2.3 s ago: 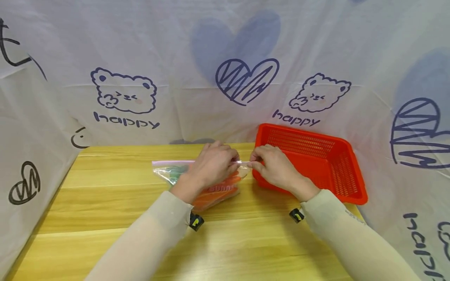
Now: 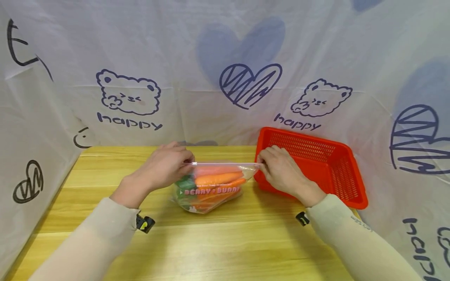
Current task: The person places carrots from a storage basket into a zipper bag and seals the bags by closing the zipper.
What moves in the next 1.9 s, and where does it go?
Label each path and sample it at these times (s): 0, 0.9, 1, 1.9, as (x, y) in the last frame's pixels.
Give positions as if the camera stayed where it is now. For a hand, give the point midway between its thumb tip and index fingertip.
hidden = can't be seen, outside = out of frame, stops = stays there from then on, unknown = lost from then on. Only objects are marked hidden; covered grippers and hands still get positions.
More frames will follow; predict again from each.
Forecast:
left hand: (194, 165) (166, 163) (164, 163) (164, 149)
right hand: (255, 164) (255, 161) (255, 160) (239, 143)

